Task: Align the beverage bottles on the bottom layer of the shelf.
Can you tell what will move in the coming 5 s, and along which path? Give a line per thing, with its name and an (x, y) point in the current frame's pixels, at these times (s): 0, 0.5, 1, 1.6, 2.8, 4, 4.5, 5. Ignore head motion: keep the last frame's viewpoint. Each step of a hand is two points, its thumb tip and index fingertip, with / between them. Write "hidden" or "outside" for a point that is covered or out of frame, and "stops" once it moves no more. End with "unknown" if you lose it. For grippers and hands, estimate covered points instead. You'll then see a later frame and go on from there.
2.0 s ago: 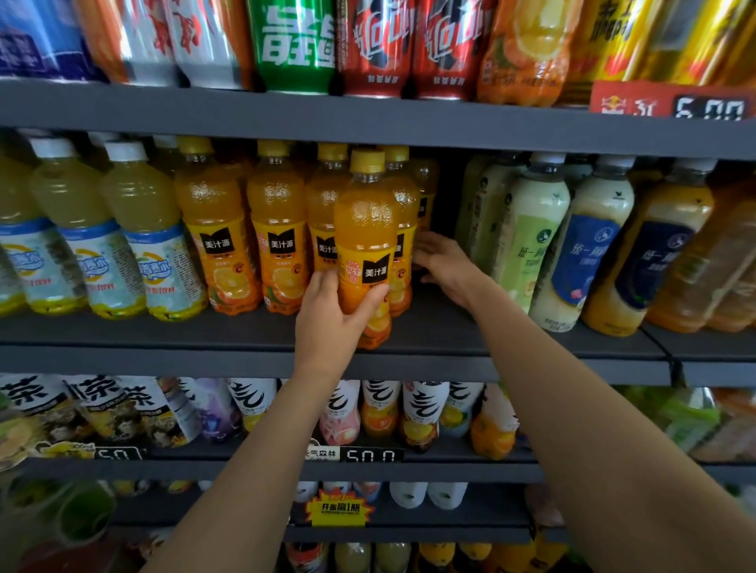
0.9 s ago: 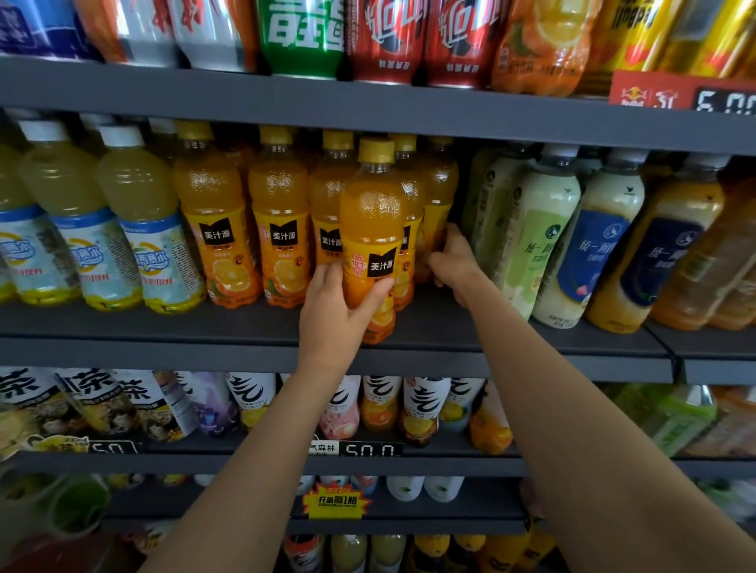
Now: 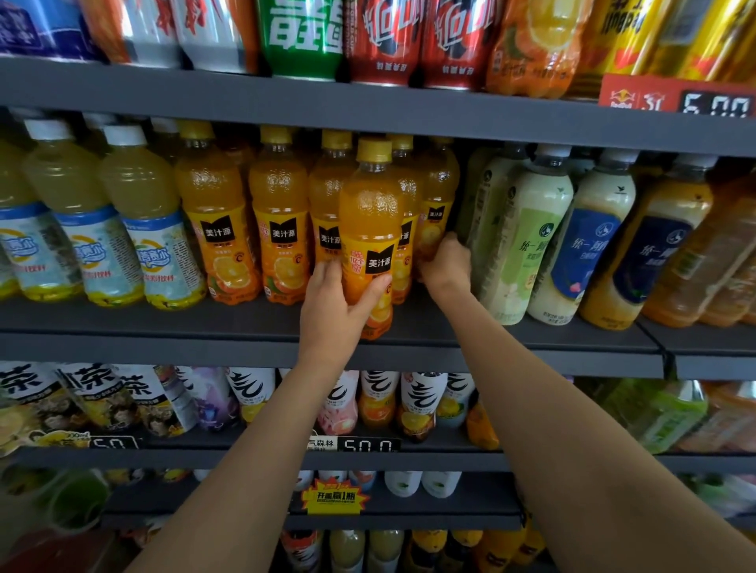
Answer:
orange juice bottle with yellow cap: (371, 240) (371, 239) (370, 240) (388, 238) (403, 226) (401, 222) (394, 220) (395, 218)
orange juice bottle with yellow cap: (405, 220) (405, 220) (405, 219) (427, 215) hidden hidden hidden hidden
orange juice bottle with yellow cap: (330, 217) (330, 217) (330, 217) (330, 217) (330, 217) (346, 216) (336, 217) (336, 216)
left hand: (386, 273)/(355, 251) (387, 271)/(354, 252) (391, 273)/(355, 258) (402, 269)/(371, 258) (376, 262)/(353, 236) (400, 271)/(366, 249) (397, 285)/(361, 255) (394, 286)/(359, 254)
right hand: (419, 259)/(437, 247) (431, 243)/(439, 231) (379, 268)/(395, 239) (414, 259)/(427, 237) (386, 290)/(405, 253) (430, 249)/(440, 230) (410, 244)/(413, 225) (433, 214)/(447, 194)

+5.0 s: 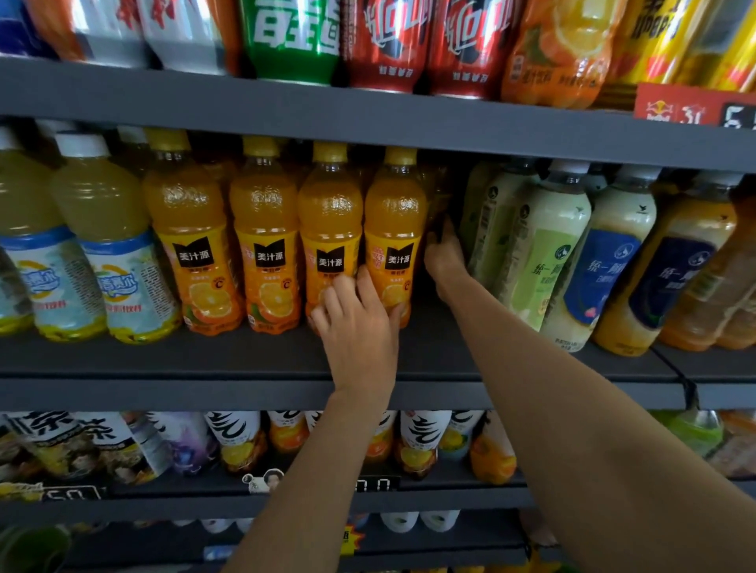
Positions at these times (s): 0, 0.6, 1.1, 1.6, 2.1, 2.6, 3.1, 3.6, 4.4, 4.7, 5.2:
orange juice bottle with yellow cap: (393, 237) (393, 237) (393, 239) (392, 244) (393, 245) (387, 257) (382, 255) (378, 263) stops
orange juice bottle with yellow cap: hidden (437, 205) (437, 203) (436, 211) (436, 211) (436, 211) hidden hidden (434, 244) (430, 246) (417, 248)
left hand: (393, 311)/(354, 277) (394, 310)/(355, 275) (393, 313)/(357, 276) (339, 306)/(303, 283) (398, 292)/(363, 264) (412, 289)/(359, 265) (409, 283)/(348, 267) (408, 289)/(351, 270) (409, 291)/(349, 274) (408, 293)/(344, 269) (404, 299)/(343, 265)
right hand: (432, 231)/(446, 210) (409, 237)/(421, 218) (425, 237)/(423, 226) (377, 296)/(404, 256) (388, 295)/(407, 263) (412, 314)/(407, 279) (423, 211)/(451, 169) (420, 190)/(458, 155) (417, 256)/(462, 201) (414, 285)/(439, 256) (399, 293)/(419, 260)

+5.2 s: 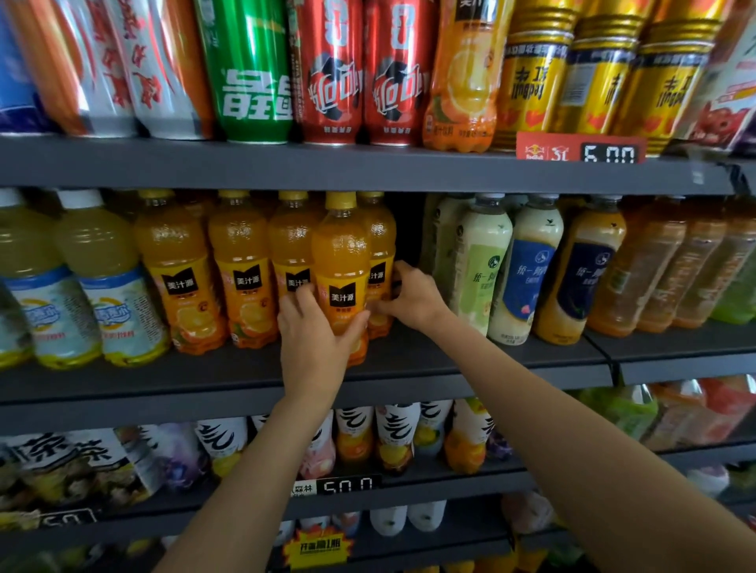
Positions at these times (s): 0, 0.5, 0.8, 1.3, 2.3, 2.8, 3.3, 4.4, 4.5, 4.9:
orange juice bottle with yellow cap: (341, 280) (344, 281) (342, 281) (341, 280) (359, 272) stops
left hand: (365, 309)/(312, 284) (363, 325)/(316, 283) (363, 324)/(315, 281) (361, 324)/(314, 282) (353, 331)/(324, 295) (351, 334)/(332, 296) (366, 331)/(330, 308) (320, 314)/(277, 300) (320, 316)/(278, 301) (321, 319)/(293, 296)
right hand: (364, 305)/(380, 275) (366, 290)/(382, 276) (365, 295)/(379, 276) (368, 286)/(377, 273) (356, 314)/(377, 258) (352, 315)/(367, 270) (383, 327)/(367, 303) (347, 312)/(372, 287) stops

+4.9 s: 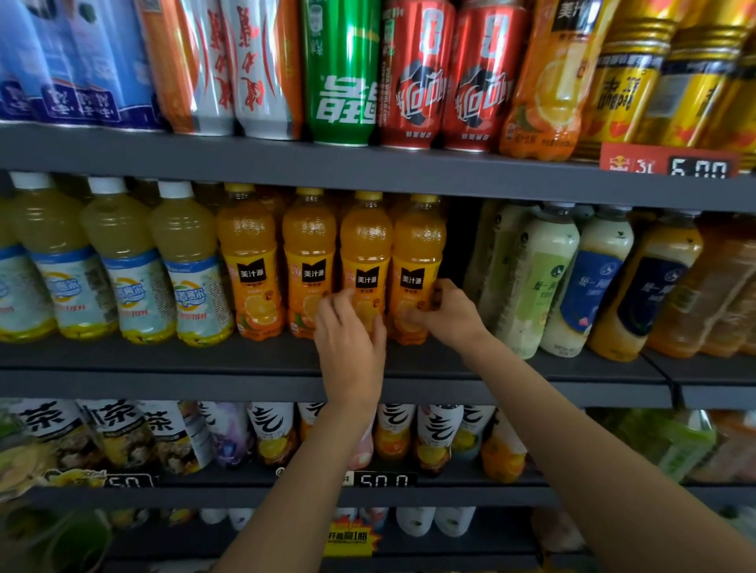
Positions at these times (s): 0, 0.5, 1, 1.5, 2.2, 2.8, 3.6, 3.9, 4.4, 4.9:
pale yellow drink bottle with white cap: (191, 265) (191, 265) (191, 265) (191, 265) (193, 262) (207, 263) (200, 262) stops
pale yellow drink bottle with white cap: (129, 261) (129, 261) (129, 261) (129, 261) (129, 261) (149, 261) (146, 259) stops
pale yellow drink bottle with white cap: (12, 266) (12, 266) (12, 266) (12, 266) (12, 266) (12, 266) (0, 254) (11, 253) outside outside
left hand: (377, 315)/(352, 292) (323, 326)/(295, 306) (262, 311)/(228, 288) (270, 309)/(229, 279) (212, 329)/(190, 303) (158, 324)/(122, 301) (30, 313)/outside (35, 315)/outside (24, 319)/outside (161, 311)/(115, 291)
right hand: (400, 310)/(424, 285) (382, 298)/(395, 288) (295, 314)/(319, 318) (288, 312)/(333, 313) (288, 312)/(340, 308) (179, 321)/(221, 311) (45, 316)/(108, 288) (59, 317)/(108, 311) (63, 323)/(107, 316) (198, 324)/(238, 320)

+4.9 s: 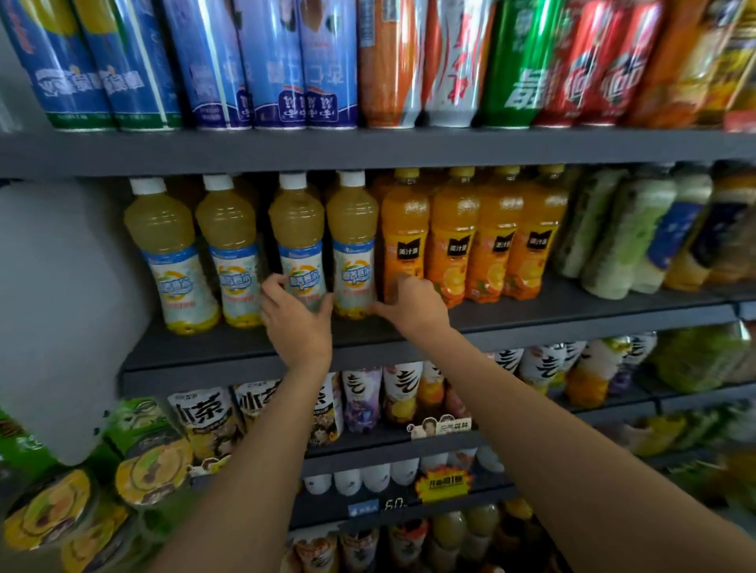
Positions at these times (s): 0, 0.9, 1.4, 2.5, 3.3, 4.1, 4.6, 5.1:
orange juice bottle with yellow cap: (536, 234) (536, 234) (526, 235) (471, 249) (478, 247) (486, 247) stops
orange juice bottle with yellow cap: hidden hidden hidden hidden hidden (562, 197) (518, 199) (552, 195)
orange juice bottle with yellow cap: hidden hidden (555, 208) (512, 223) (543, 238) (565, 281) (550, 285) (551, 276)
left hand: (328, 294)/(284, 281) (548, 257)/(534, 225) (549, 260)/(506, 247) (496, 281)/(452, 256) (505, 283)/(450, 255) (592, 272)/(542, 265) (573, 268)/(539, 280) (575, 253)/(545, 273)
right hand: (367, 300)/(393, 294) (621, 255)/(639, 256) (620, 273)/(640, 279) (511, 249)/(523, 231) (535, 264)/(539, 242) (576, 259)/(560, 247) (496, 229)/(501, 222) (509, 240)/(509, 221)

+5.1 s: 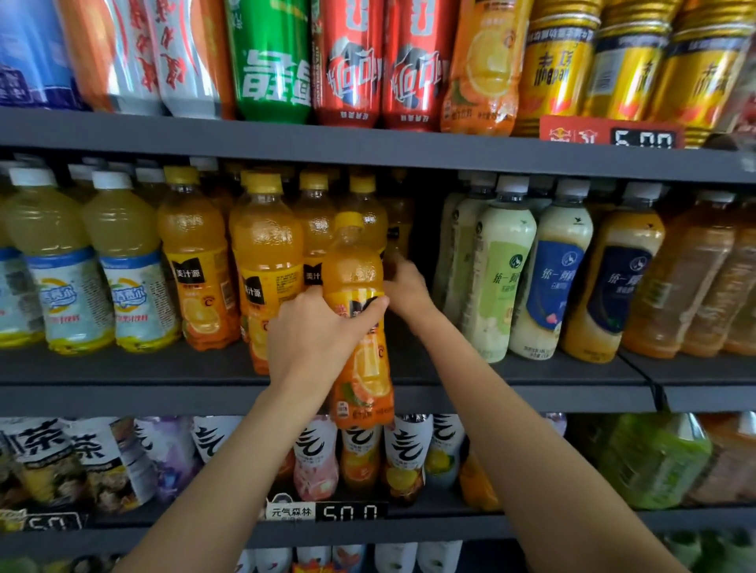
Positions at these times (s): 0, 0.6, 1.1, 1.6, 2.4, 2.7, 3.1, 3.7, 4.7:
orange juice bottle with yellow cap: (356, 319) (368, 292) (363, 276) stops
orange juice bottle with yellow cap: (399, 222) (399, 222) (398, 218) (407, 230) (394, 233) (393, 234) (391, 234) (395, 245) (387, 242)
left hand: (385, 291)/(349, 314) (397, 262)/(356, 277) (396, 267)/(340, 269) (398, 274)/(341, 267) (391, 276)/(337, 260) (391, 276)/(339, 262) (393, 278)/(336, 265) (391, 279)/(338, 267) (391, 276)/(334, 259)
right hand: (360, 275)/(374, 256) (366, 276)/(377, 260) (390, 244)/(408, 231) (382, 266)/(414, 251) (378, 271)/(396, 261) (391, 279)/(395, 276) (373, 298)/(387, 269) (382, 296)/(393, 279) (367, 286)/(382, 270)

